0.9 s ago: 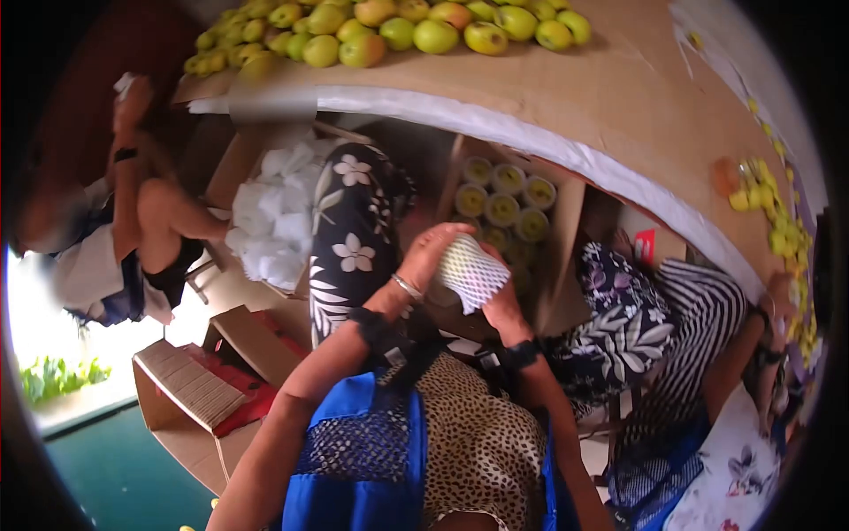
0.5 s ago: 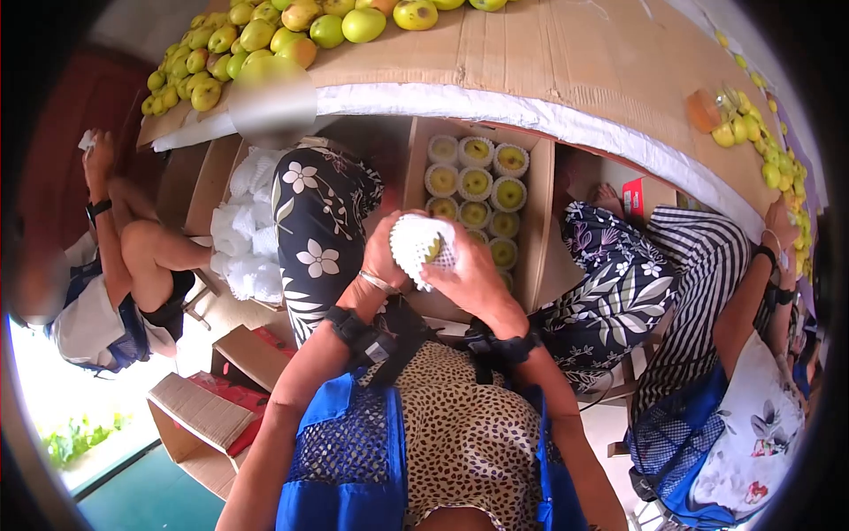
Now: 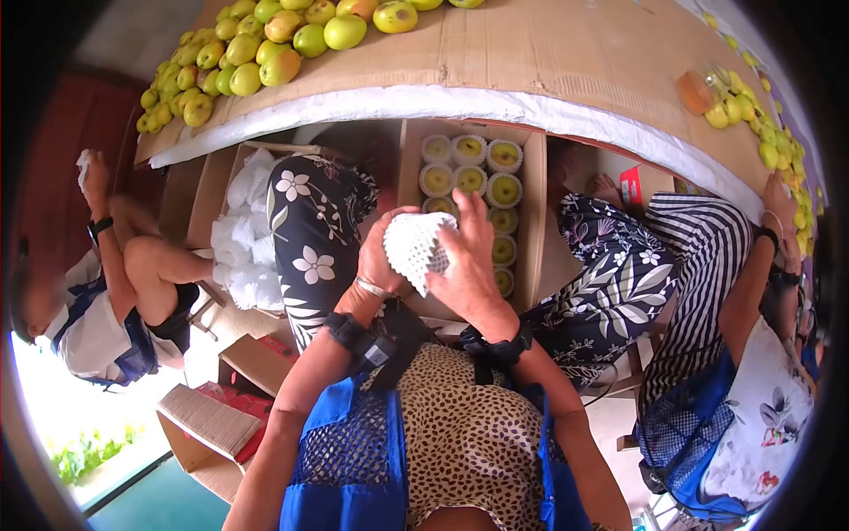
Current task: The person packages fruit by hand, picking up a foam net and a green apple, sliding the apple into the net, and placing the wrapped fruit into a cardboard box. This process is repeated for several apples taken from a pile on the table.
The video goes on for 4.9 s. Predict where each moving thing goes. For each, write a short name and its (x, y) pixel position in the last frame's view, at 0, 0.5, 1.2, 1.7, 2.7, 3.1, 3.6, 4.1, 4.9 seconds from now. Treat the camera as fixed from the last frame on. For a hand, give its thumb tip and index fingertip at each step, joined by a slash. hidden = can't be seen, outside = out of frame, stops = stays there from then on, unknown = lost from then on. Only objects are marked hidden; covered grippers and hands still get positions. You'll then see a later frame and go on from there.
green apple in white foam net: (419, 247) (415, 247) (428, 239) (435, 241) (430, 269) (410, 243) (414, 238) (408, 228) (405, 227)
left hand: (386, 213)/(416, 211) (387, 216)/(402, 208) (394, 209)/(420, 213) (411, 216)/(424, 215) (413, 233)/(433, 231) (382, 217)/(411, 216) (394, 218)/(412, 216) (378, 214)/(403, 203) (373, 215)/(402, 199)
right hand: (424, 259)/(433, 230) (429, 263)/(442, 232) (438, 252)/(449, 219) (448, 255)/(467, 225) (459, 245)/(454, 239) (460, 249)/(452, 235) (435, 258)/(441, 234) (434, 255)/(433, 251) (431, 250)/(429, 230)

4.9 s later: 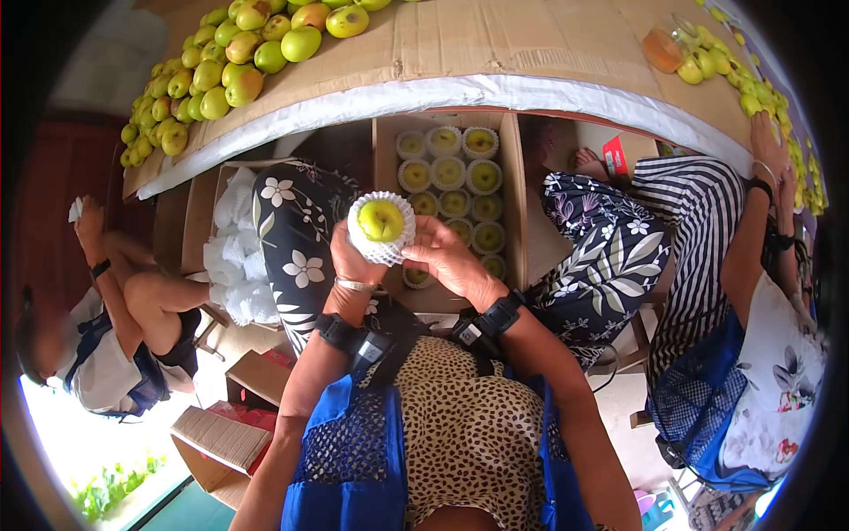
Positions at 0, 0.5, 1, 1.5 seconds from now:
green apple in white foam net: (381, 226) (389, 228) (407, 225) (375, 235)
right hand: (409, 245)/(405, 226) (406, 251)/(430, 187) (398, 254)/(417, 190) (399, 242)/(428, 179)

